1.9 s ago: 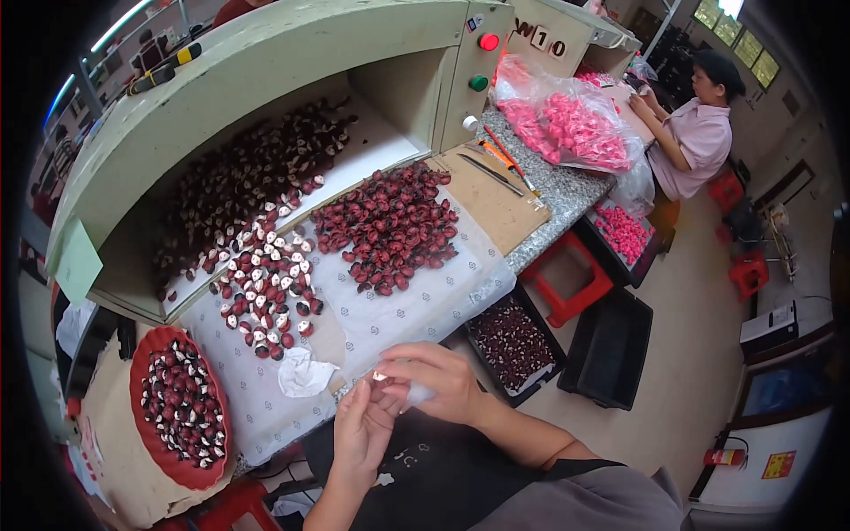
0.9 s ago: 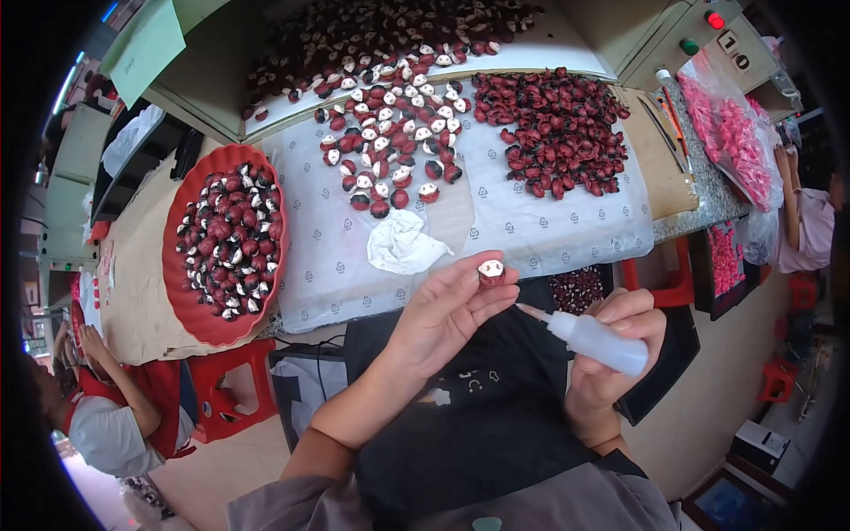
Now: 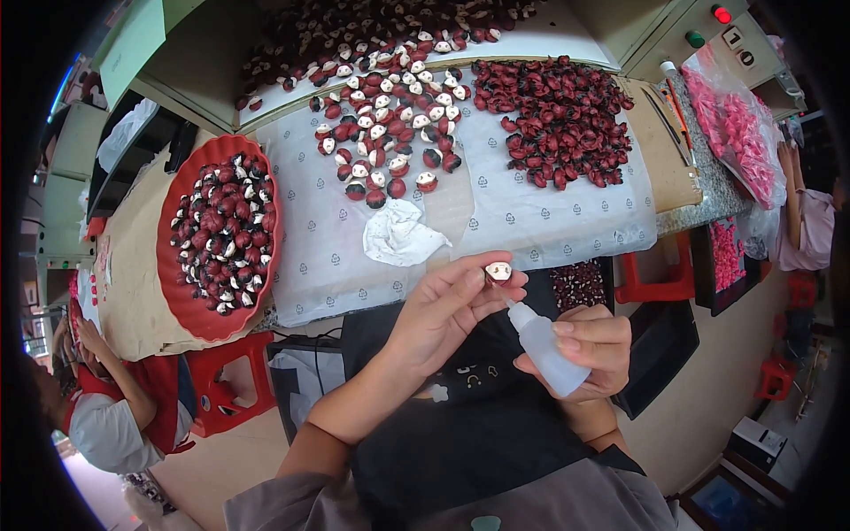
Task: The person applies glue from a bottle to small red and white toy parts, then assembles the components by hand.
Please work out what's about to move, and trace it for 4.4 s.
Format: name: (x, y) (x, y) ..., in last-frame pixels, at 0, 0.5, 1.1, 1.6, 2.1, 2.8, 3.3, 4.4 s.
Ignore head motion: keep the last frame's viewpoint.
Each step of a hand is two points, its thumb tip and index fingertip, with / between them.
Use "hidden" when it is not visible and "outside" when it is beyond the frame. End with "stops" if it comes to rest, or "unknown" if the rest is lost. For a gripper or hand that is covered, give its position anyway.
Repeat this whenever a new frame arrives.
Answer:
translucent glue bottle: (549, 352) (550, 355) (554, 346) (589, 233) (521, 179) (508, 302) (560, 284) (575, 281)
red and white toy head: (498, 273) (492, 270) (447, 243) (409, 220) (370, 206) (458, 185) (504, 236) (509, 270)
red and black toy hair piece: hidden hidden hidden hidden hidden (453, 282) (509, 243) (512, 278)
right hand: (509, 362)/(563, 345) (511, 369)/(563, 349) (512, 357)/(566, 340) (566, 228)/(579, 203) (511, 182)/(518, 163) (464, 293)/(465, 279) (509, 258)/(521, 237) (520, 280)/(526, 271)

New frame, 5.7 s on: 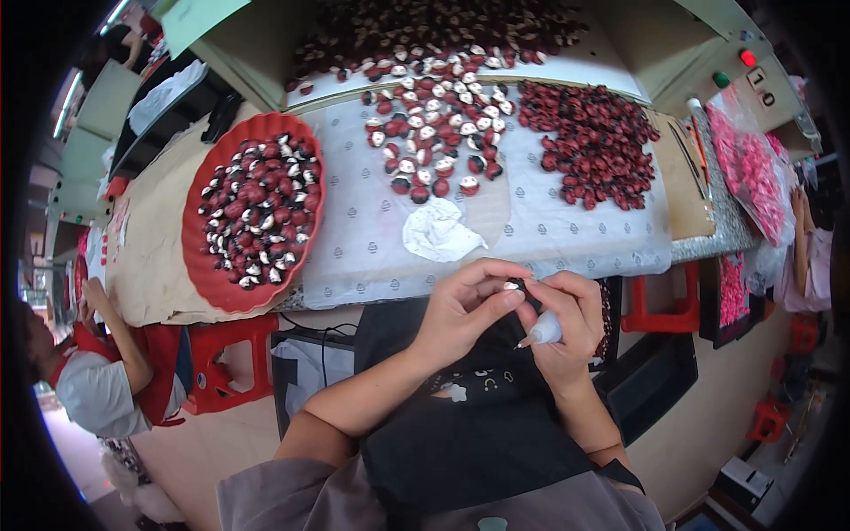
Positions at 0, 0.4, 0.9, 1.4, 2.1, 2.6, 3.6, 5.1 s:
translucent glue bottle: (545, 328) (591, 290) (590, 283) (596, 278) (606, 269) (671, 285) (628, 328) (580, 349)
red and white toy head: (511, 288) (239, 222) hidden hidden hidden hidden hidden hidden
red and white toy head: (469, 186) (469, 186) (469, 186) (479, 196) (497, 214) (530, 247) (532, 259) (535, 269)
red and black toy hair piece: (521, 287) (248, 223) hidden hidden hidden hidden hidden hidden
left hand: (514, 298)/(523, 267) (251, 225)/(237, 200) (419, 163)/(417, 132) (473, 173)/(469, 123) (504, 230)/(512, 197) (510, 245)/(527, 228) (508, 264)/(532, 237) (509, 267)/(540, 252)
right hand: (518, 301)/(535, 279) (559, 274)/(567, 254) (556, 267)/(566, 257) (561, 264)/(572, 256) (598, 284)/(608, 237) (670, 297)/(681, 271) (600, 352)/(648, 318) (540, 367)/(598, 342)

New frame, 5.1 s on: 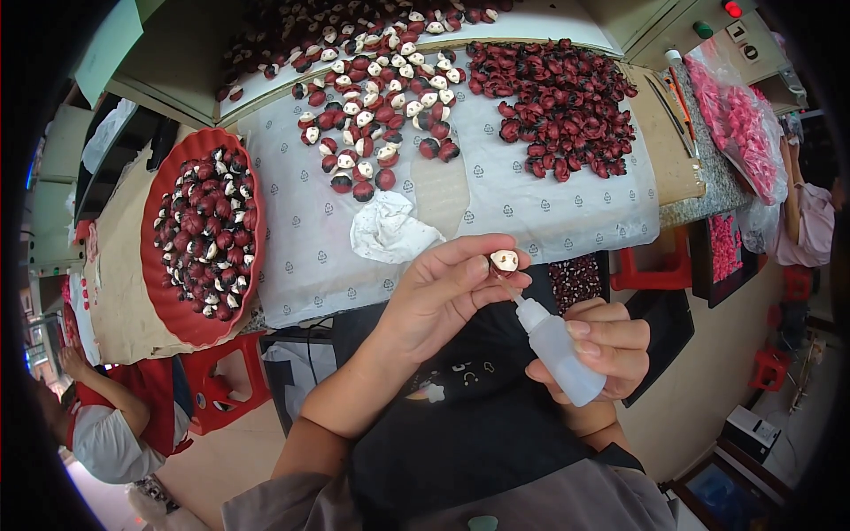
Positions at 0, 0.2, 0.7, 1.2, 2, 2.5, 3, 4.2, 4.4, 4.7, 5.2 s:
translucent glue bottle: (562, 354) (564, 356) (564, 352) (597, 287) (583, 177) (557, 189) (544, 180) (550, 274) (549, 273) (539, 301) (557, 243)
red and white toy head: (503, 263) (501, 258) (494, 257) (456, 224) (446, 184) (422, 180) (472, 118) (494, 218) (502, 221) (499, 240) (480, 236)
red and black toy hair piece: hidden hidden hidden hidden hidden (529, 168) (503, 162) (500, 224) (505, 224) (504, 243) (485, 243)
left hand: (473, 262)/(509, 238) (473, 257)/(505, 234) (465, 254)/(501, 233) (434, 228)/(463, 201) (409, 202)/(438, 170) (391, 197)/(415, 165) (453, 131)/(465, 107) (471, 223)/(497, 201) (480, 234)/(496, 205) (482, 253)/(485, 222) (465, 256)/(468, 226)
right hand: (518, 374)/(582, 348) (520, 375)/(583, 353) (522, 368)/(585, 346) (571, 290)/(621, 266) (563, 166)/(555, 151) (534, 185)/(536, 167) (509, 170)/(511, 156) (499, 242)/(514, 219) (502, 238)/(519, 213) (497, 255)/(515, 237) (498, 243)/(499, 237)

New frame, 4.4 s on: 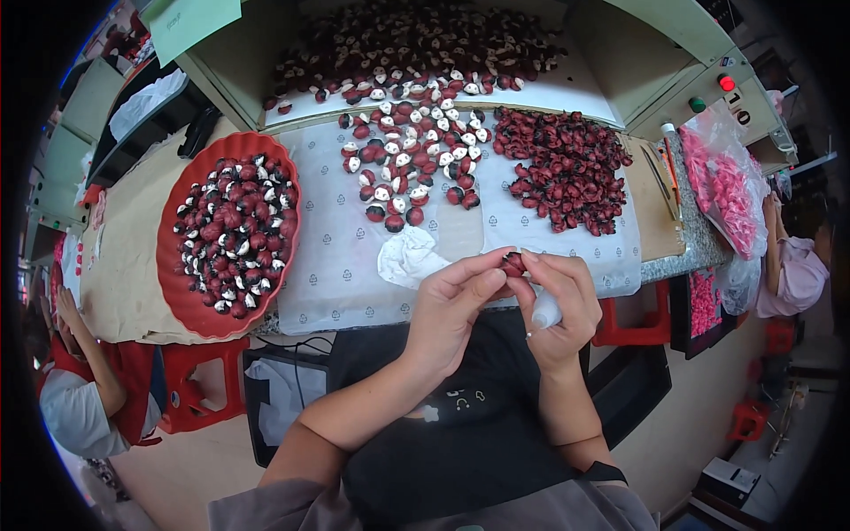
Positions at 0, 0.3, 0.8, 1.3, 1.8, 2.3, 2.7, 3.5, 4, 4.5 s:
translucent glue bottle: (546, 309) (536, 332) (554, 286) (577, 300) (550, 319) (579, 328) (592, 321) (490, 210) (561, 228) (571, 249)
red and white toy head: (511, 264) (507, 280) (491, 275) (529, 278) (508, 287) (323, 284) hidden hidden hidden hidden
red and black toy hair piece: (514, 267) (511, 283) (495, 282) (530, 284) (518, 292) hidden hidden hidden hidden hidden
red and black toy hair piece: (470, 199) (470, 199) (470, 199) (470, 199) (470, 199) (470, 199) (470, 199) (453, 203) (535, 212) (527, 217)
left hand: (493, 273)/(507, 251) (493, 289)/(496, 264) (477, 290)/(484, 265) (517, 302)/(521, 280) (504, 300)/(515, 275) (333, 301)/(320, 278) (449, 358)/(458, 345) (474, 306)/(476, 299) (508, 258)/(517, 238) (529, 245)/(534, 226)
right hand: (509, 279)/(527, 258) (503, 293)/(522, 278) (505, 283)/(507, 278) (537, 287)/(544, 284) (520, 303)/(528, 288) (540, 312)/(551, 291) (556, 303)/(568, 287) (483, 212)/(484, 195) (539, 219)/(544, 206) (543, 235)/(546, 228)

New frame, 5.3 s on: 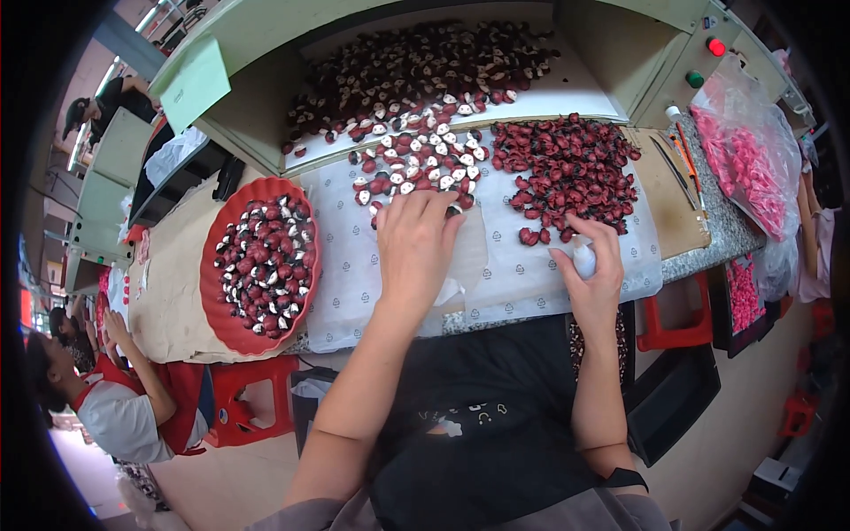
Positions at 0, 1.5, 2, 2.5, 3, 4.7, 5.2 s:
translucent glue bottle: (584, 260) (575, 379) (550, 384) (553, 389) (557, 386) (532, 249) (507, 319)
red and white toy head: (452, 211) (494, 298) (500, 307) (500, 308) (499, 305) (408, 240) (458, 220)
red and black toy hair piece: (529, 236) (529, 236) (529, 236) (529, 236) (529, 236) (511, 236) hidden
left hand: (459, 221)/(458, 200) (468, 298)/(498, 274) (472, 304)/(510, 288) (474, 303)/(512, 290) (473, 301)/(510, 286) (382, 259)/(405, 235) (441, 226)/(468, 198)
right hand: (562, 254)/(578, 227) (537, 404)/(596, 369) (512, 404)/(566, 381) (514, 407)/(567, 385) (519, 405)/(571, 380) (516, 250)/(521, 238) (481, 312)/(475, 301)

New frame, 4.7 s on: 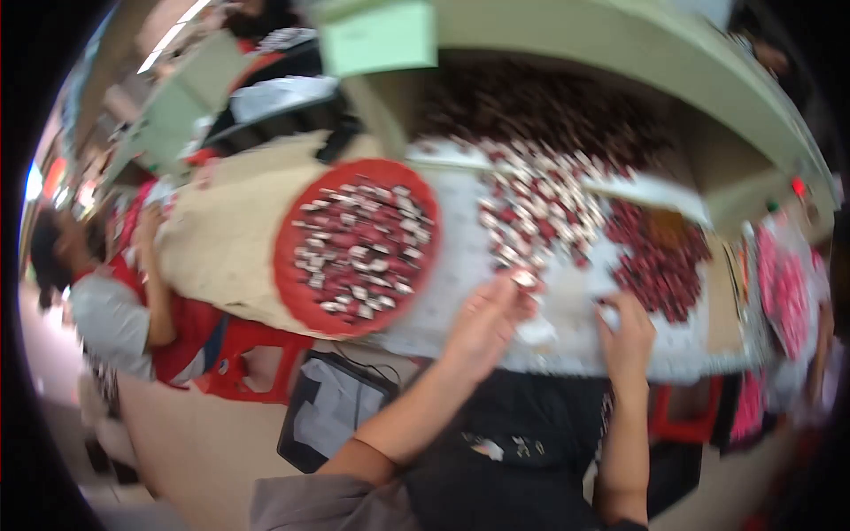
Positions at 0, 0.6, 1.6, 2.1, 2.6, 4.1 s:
translucent glue bottle: (610, 317) (585, 374) (571, 392) (641, 406) (626, 410) (606, 399)
red and white toy head: (525, 280) (588, 279) (580, 297) (607, 349) (610, 357) (581, 358)
red and black toy hair piece: (600, 301) hidden hidden (624, 361) (622, 362) (595, 365)
left hand: (492, 289)/(515, 272) (567, 280)/(590, 261) (559, 299)/(582, 282) (587, 346)/(608, 337) (598, 367)/(608, 352) (571, 364)/(579, 336)
right hand: (594, 313)/(604, 305) (561, 362)/(565, 352) (553, 377)/(560, 366) (617, 369)/(631, 360) (606, 370)/(629, 358) (582, 367)/(604, 357)

